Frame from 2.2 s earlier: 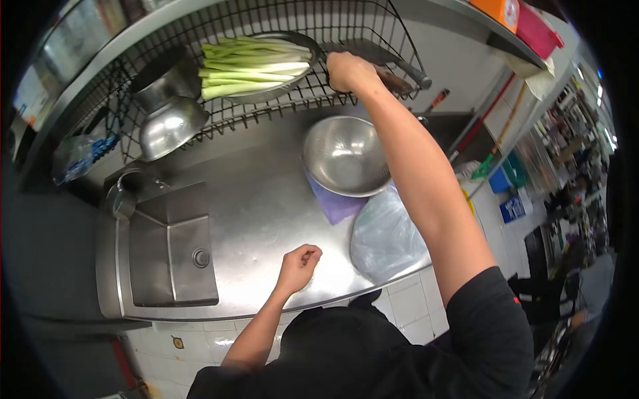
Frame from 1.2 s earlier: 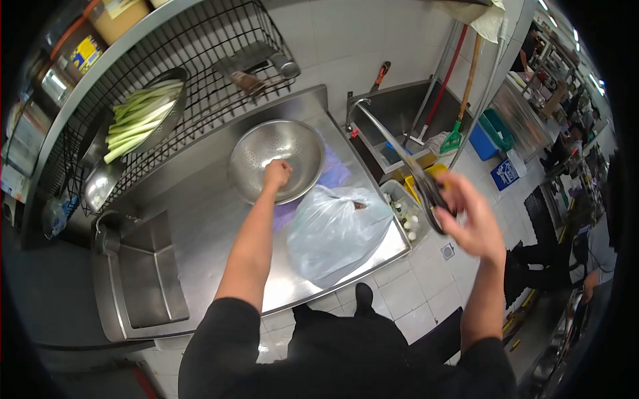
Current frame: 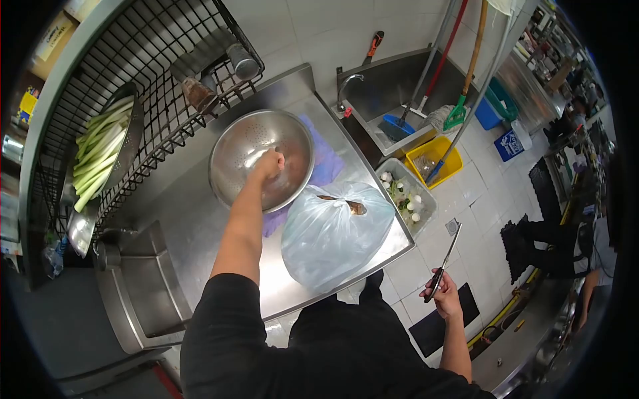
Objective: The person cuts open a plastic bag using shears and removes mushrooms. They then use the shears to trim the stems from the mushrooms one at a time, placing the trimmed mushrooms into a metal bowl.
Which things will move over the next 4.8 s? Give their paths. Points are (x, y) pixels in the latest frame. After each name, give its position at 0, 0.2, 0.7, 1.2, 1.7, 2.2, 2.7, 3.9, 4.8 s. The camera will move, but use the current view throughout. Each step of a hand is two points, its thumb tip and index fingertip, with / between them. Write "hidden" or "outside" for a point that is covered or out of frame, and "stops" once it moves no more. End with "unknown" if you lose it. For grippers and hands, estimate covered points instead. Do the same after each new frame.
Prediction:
black-handled kitchen shears: (443, 265) (441, 274) (441, 270) (440, 276) (441, 263) (381, 274) (353, 274) (357, 202) (308, 217)
pale blue plastic bag: (334, 234) (334, 234) (334, 234) (334, 234) (344, 233) (353, 254) (342, 256) (276, 262) (293, 266)
left hand: (278, 165)/(278, 165) (274, 151)/(272, 153) (278, 159)/(272, 158) (278, 121)/(282, 132) (344, 197)/(332, 186) (342, 252)/(340, 247) (309, 285)/(313, 277) (197, 277)/(199, 287) (297, 295)/(278, 268)
right hand: (426, 290)/(431, 269) (424, 295)/(430, 276) (425, 291)/(430, 272) (424, 296)/(430, 278) (430, 274)/(432, 259) (398, 259)/(372, 285) (381, 265)/(346, 289) (359, 219)/(360, 206) (328, 217)/(322, 208)

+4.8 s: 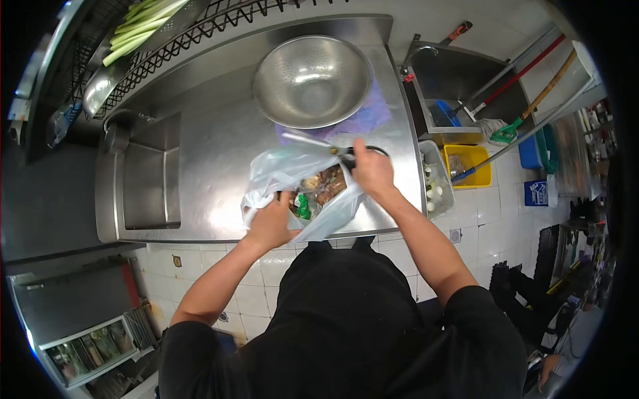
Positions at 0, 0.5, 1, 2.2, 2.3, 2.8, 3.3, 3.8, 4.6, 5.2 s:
black-handled kitchen shears: (339, 151) (385, 158) (322, 176) (468, 189) (466, 188) (434, 229) (419, 221) (415, 217) (400, 219) (398, 216)
pale blue plastic bag: (305, 193) (315, 195) (288, 185) (272, 182) stops
clear packet of mushrooms: (321, 190) (321, 190) (298, 199) (374, 194) (372, 191) (380, 183) (378, 177) (361, 181) (368, 175) (362, 181)
left hand: (296, 226)/(288, 190) (292, 243)/(294, 211) (291, 228)/(298, 207) (348, 177)/(347, 175) (343, 174)/(342, 169) (367, 185)/(369, 176) (359, 181)/(365, 177) (348, 175)/(349, 171) (346, 170)/(351, 168) (341, 178)/(348, 174)
right hand: (359, 159)/(358, 147) (384, 172)/(395, 167) (318, 193)/(328, 181) (432, 188)/(438, 178) (438, 193)/(446, 176) (411, 238)/(402, 234) (396, 229)/(384, 228) (403, 221)/(390, 216) (380, 222)/(371, 217) (395, 215)/(374, 214)

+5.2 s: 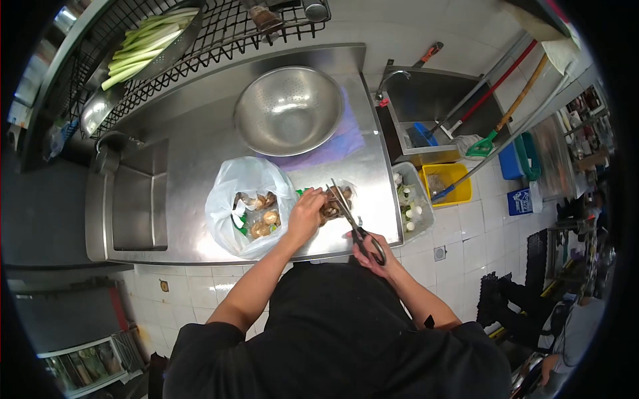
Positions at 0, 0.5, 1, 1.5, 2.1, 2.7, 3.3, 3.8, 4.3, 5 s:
black-handled kitchen shears: (354, 227) (387, 204) (367, 188) stops
left hand: (317, 202)/(323, 198) (320, 199)/(317, 198) (328, 197)/(323, 199) (308, 191)/(307, 190) (293, 186)/(292, 183) (323, 213)/(319, 199) (319, 217)/(312, 205) (312, 272)/(310, 268) (329, 234)/(326, 233) (350, 226)/(350, 223)
right hand: (368, 233)/(349, 233) (388, 218)/(392, 201) (332, 197)/(341, 194) (345, 200)/(349, 199) (366, 214)/(367, 211) (355, 214)/(360, 205) (353, 220)/(360, 202) (372, 280)/(375, 281) (417, 342)/(411, 327) (395, 328)/(397, 319)

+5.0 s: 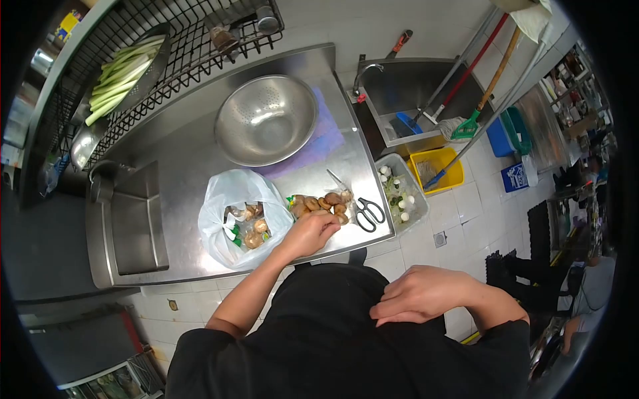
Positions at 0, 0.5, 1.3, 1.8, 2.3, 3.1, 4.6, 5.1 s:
black-handled kitchen shears: (356, 202) (356, 205) (399, 231) (350, 238) (345, 244) (316, 175) (355, 228) (303, 166)
brown mushroom: hidden hidden (321, 206) (317, 215) (316, 205) (264, 144) (271, 127) (271, 127)
brown mushroom: hidden hidden hidden hidden hidden hidden (313, 196) (273, 134)
left hand: (336, 225)/(335, 223) (333, 205)/(340, 194) (312, 199)/(318, 194) (312, 206)/(318, 203) (308, 199)/(313, 193) (257, 134)/(256, 136) (310, 195)/(310, 188) (267, 134)/(256, 126)
right hand: (384, 322)/(385, 312) (369, 219)/(370, 216) (398, 238)/(393, 221) (356, 255)/(360, 233) (342, 266)/(347, 251) (313, 185)/(316, 188) (350, 240)/(349, 233) (301, 179)/(303, 177)

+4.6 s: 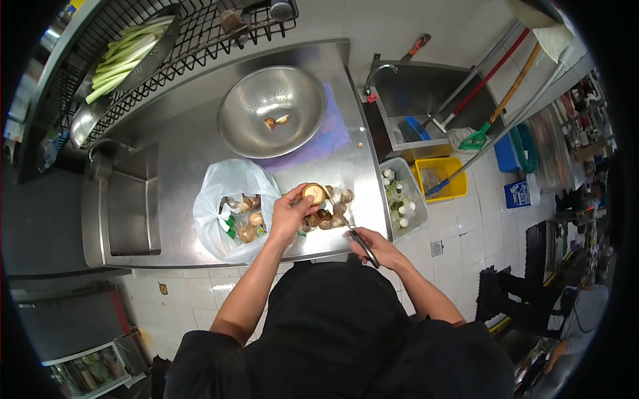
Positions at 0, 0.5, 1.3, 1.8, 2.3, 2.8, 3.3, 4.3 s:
black-handled kitchen shears: (353, 231) (305, 163) (354, 228) (347, 225) (358, 230) (301, 161) (352, 189) (369, 228)
brown mushroom: (313, 194) (278, 126) (268, 137) stops
brown mushroom: hidden hidden (317, 185) (316, 198) (319, 193) (276, 125) (265, 118) hidden
left hand: (310, 193)/(310, 185) (271, 126)/(261, 117) (314, 183)/(316, 172) (312, 194)/(315, 192) (314, 191)/(317, 187) (271, 123)/(272, 123) (322, 179)/(322, 173) (322, 191)/(323, 186)
right hand: (347, 243)/(347, 235) (302, 176)/(304, 174) (353, 254)/(361, 230) (358, 243)/(360, 219) (354, 247)/(356, 235) (298, 177)/(301, 172) (348, 200)/(350, 195) (372, 249)/(375, 236)

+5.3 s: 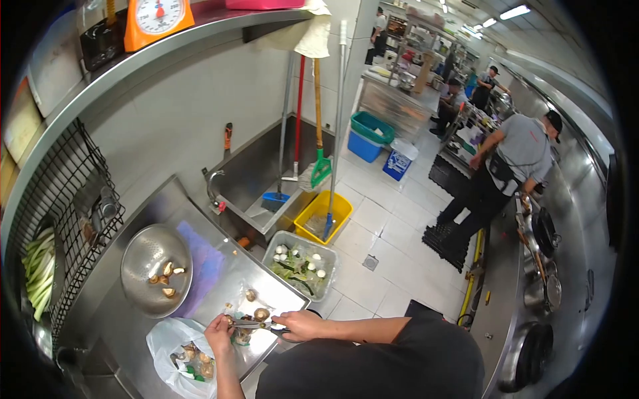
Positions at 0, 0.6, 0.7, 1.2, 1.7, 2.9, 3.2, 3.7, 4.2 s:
black-handled kitchen shears: (265, 325) (285, 325) (283, 324) (268, 309) (258, 317) (269, 287) (286, 303) stops
clear packet of mushrooms: (247, 321) (247, 321) (247, 321) (247, 321) (247, 321) (247, 321) (242, 314) stops
brown mushroom: (230, 322) (240, 317) (243, 318) (236, 314) (221, 307) (168, 275) hidden hidden hidden
left hand: (224, 314)/(225, 312) (232, 311)/(233, 319) (229, 312)/(231, 315) (232, 312)/(230, 315) (216, 310)/(210, 302) (246, 297)/(246, 288) (250, 296)/(244, 293) (258, 292)/(250, 287) (247, 303)/(241, 299)
right hand: (284, 332)/(275, 317) (290, 336)/(289, 324) (294, 335)/(295, 324) (274, 325)/(277, 308) (262, 330)/(259, 318) (267, 297)/(272, 294) (287, 311)/(290, 309) (286, 301)/(292, 309) (288, 317)/(293, 307)

